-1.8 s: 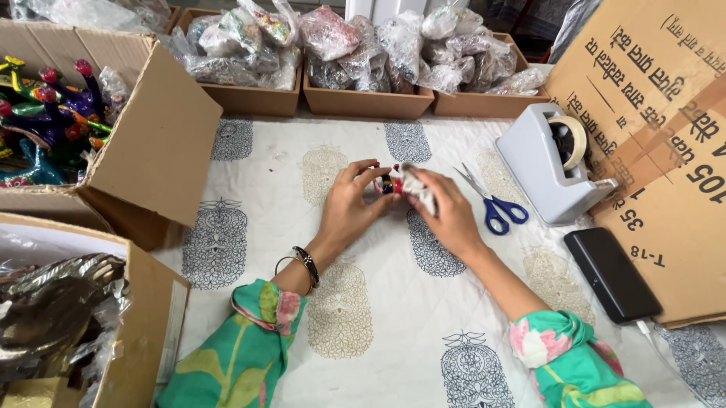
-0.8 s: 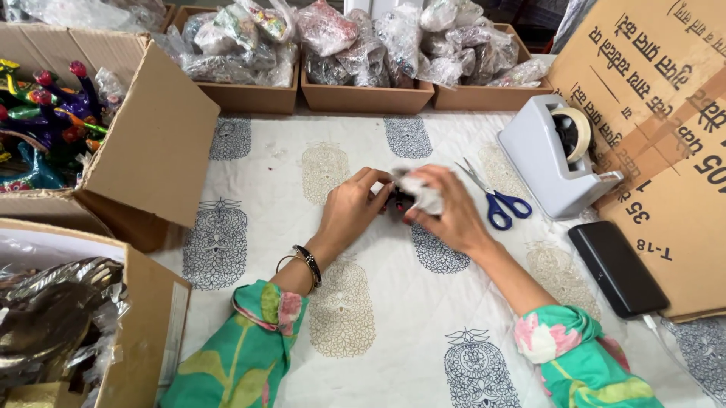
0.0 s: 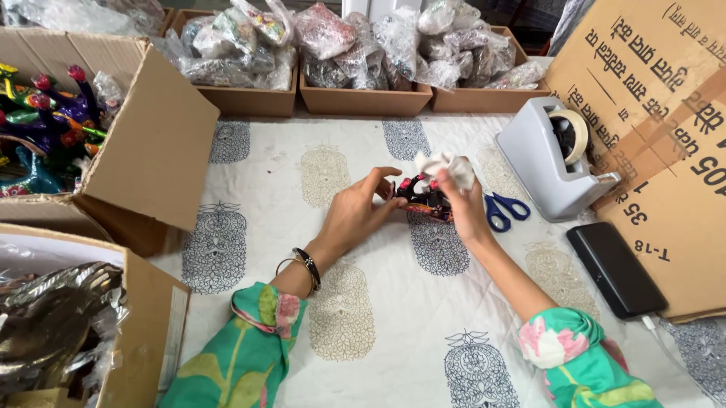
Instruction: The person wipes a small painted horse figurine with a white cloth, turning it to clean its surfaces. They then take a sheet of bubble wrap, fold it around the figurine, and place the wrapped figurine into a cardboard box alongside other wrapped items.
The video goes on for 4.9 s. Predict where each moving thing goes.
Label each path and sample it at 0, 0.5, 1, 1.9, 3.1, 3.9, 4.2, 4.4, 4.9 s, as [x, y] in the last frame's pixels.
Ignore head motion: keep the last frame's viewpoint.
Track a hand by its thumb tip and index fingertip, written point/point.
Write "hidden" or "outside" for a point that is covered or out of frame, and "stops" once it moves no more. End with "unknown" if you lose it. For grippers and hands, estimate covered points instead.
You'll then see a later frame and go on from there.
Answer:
small painted black horse figurine: [422, 199] [383, 198] [387, 195] [394, 188] [413, 193] [402, 190] [407, 190] [405, 189] [409, 197]
white cloth: [447, 170] [398, 197] [417, 186] [426, 188] [459, 181] [423, 193] [435, 178] [429, 185] [428, 193]
left hand: [405, 203]/[397, 173] [379, 176]/[374, 182] [407, 203]/[395, 159] [378, 184]/[379, 187] [387, 190]/[377, 193] [386, 187]/[378, 188] [385, 187]/[378, 188] [383, 185]/[374, 189] [395, 203]/[398, 164]
right hand: [438, 176]/[433, 170] [400, 206]/[412, 174] [425, 198]/[412, 169] [428, 197]/[428, 167] [450, 179]/[441, 177] [439, 186]/[421, 179] [446, 188]/[433, 172] [435, 204]/[424, 175] [425, 211]/[419, 175]

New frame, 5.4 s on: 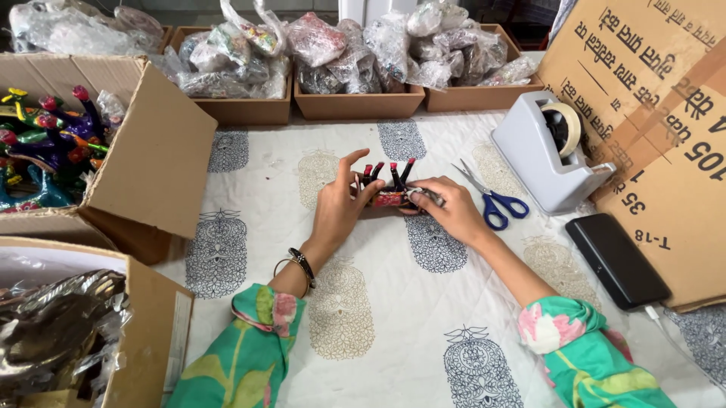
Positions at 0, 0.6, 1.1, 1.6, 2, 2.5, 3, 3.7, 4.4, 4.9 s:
small painted black horse figurine: [388, 194] [409, 196] [400, 197] [406, 196] [395, 196] [394, 196] [396, 194] [395, 198] [397, 186] [401, 187]
white cloth: [427, 196] [442, 176] [418, 184] [426, 178] [407, 183] [409, 187] [406, 183] [423, 166] [419, 185] [435, 184]
left hand: [382, 184]/[363, 152] [400, 217]/[393, 173] [399, 214]/[393, 187] [397, 212]/[390, 171] [395, 213]/[388, 162] [394, 212]/[389, 164] [400, 204]/[390, 166] [385, 184]/[379, 197] [380, 183]/[368, 198] [386, 196]/[381, 194]
right hand: [415, 198]/[415, 183] [444, 178]/[448, 167] [423, 188]/[429, 174] [436, 190]/[425, 174] [407, 212]/[400, 176] [406, 209]/[403, 174] [410, 208]/[403, 185] [392, 231]/[395, 181] [410, 204]/[420, 195] [397, 215]/[387, 187]

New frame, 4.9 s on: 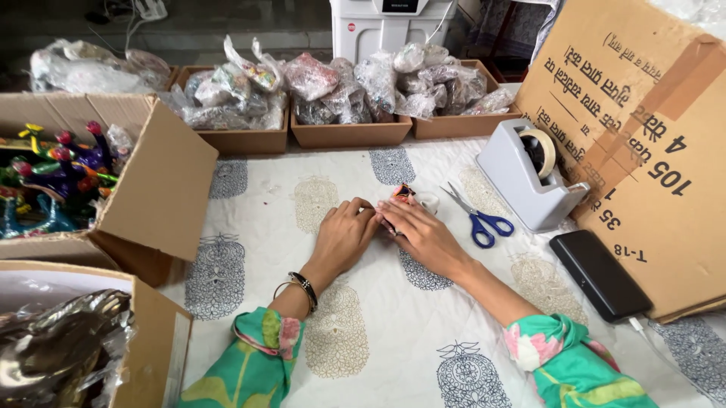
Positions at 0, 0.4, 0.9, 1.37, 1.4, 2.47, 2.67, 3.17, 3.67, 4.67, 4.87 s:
white cloth: [424, 205] hidden hidden hidden hidden [517, 183] stops
bunch of crumpled bubble wrap: [694, 14] [694, 14] [694, 14] [694, 14] [694, 14] [694, 14] [694, 14] [694, 14] [694, 14] outside outside
left hand: [379, 218]/[374, 216] [385, 216]/[381, 202] [396, 221]/[392, 204] [391, 216]/[390, 198] [390, 215]/[390, 197] [403, 199]/[404, 178] [403, 199]/[402, 176] [401, 201]/[402, 177] stops
right hand: [389, 237]/[379, 209] [389, 241]/[388, 206] [411, 211]/[428, 204] [461, 187]/[455, 171] [470, 182]/[464, 166] outside outside outside outside outside outside

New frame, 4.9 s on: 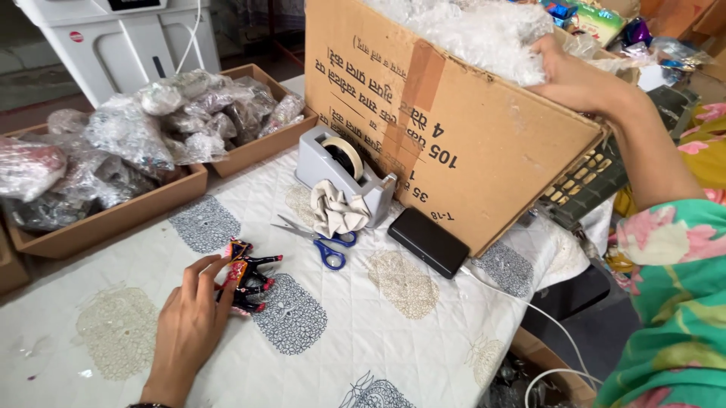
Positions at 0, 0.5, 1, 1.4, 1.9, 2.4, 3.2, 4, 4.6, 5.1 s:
bunch of crumpled bubble wrap: [482, 34] [523, 28] outside [666, 19] [634, 2] outside [581, 10] [581, 23] [527, 3] outside
left hand: [233, 286]/[222, 261] [227, 278]/[216, 252] [571, 67]/[587, 31] [525, 67]/[516, 68] [523, 46]/outside [531, 61]/[505, 31] [537, 73]/[495, 27] [534, 46]/[476, 6] outside outside
right hand: [523, 94]/[531, 56] [560, 92]/[579, 30] [556, 85]/[556, 29] [680, 10]/outside [558, 41]/[544, 52] [539, 64]/[540, 34] [561, 37]/[553, 37] [544, 79]/[531, 66] [534, 86]/[532, 80] [541, 74]/[533, 77]

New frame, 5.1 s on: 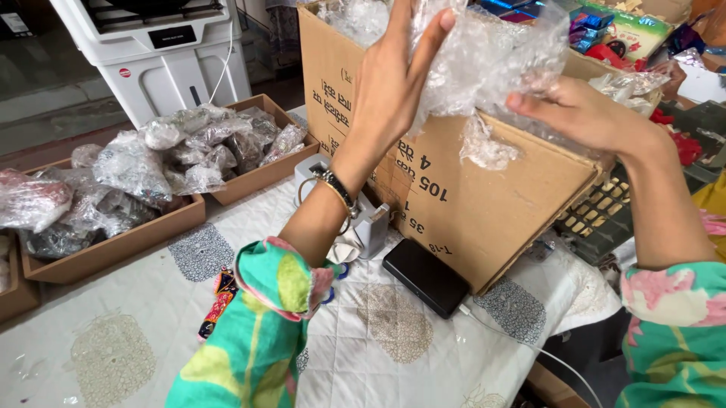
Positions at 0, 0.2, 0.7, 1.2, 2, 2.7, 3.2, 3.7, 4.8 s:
bunch of crumpled bubble wrap: [482, 62] [469, 74] [484, 53] [488, 43] [470, 62] [486, 65] [532, 78] [531, 80] [516, 67]
left hand: [445, 16]/outside [438, 50]/[413, 16] [503, 47]/[479, 30] [533, 105]/[517, 94] [516, 119]/[486, 64] [506, 98]/[486, 67] [514, 103]/[481, 67] [505, 99]/[471, 64] [484, 82]/[468, 65]
right hand: [519, 107]/[515, 109] [524, 122]/[516, 110] [516, 121]/[510, 71] [534, 113]/[532, 107] [513, 104]/[509, 97] [573, 171]/[574, 167] [612, 191]/[608, 185] [603, 211]/[595, 203] unknown

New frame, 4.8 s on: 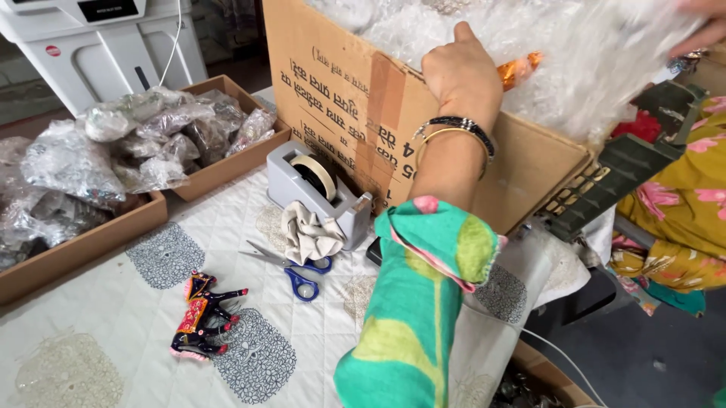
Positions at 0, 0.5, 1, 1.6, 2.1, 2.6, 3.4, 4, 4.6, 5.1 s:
clear bubble wrap sheet: hidden hidden [605, 55] [540, 69] [505, 65] [513, 68] [20, 300] [166, 338] [137, 317] [139, 325]
bunch of crumpled bubble wrap: [510, 40] [502, 41] [452, 23] [381, 24] stops
left hand: [474, 57]/[457, 39] [474, 66]/[477, 52] [490, 101]/[480, 82] [515, 32]/[473, 41] outside/[449, 12] [459, 10]/[449, 28] outside [94, 386]/[86, 339] [37, 333]/[28, 332] [6, 335]/[9, 334]

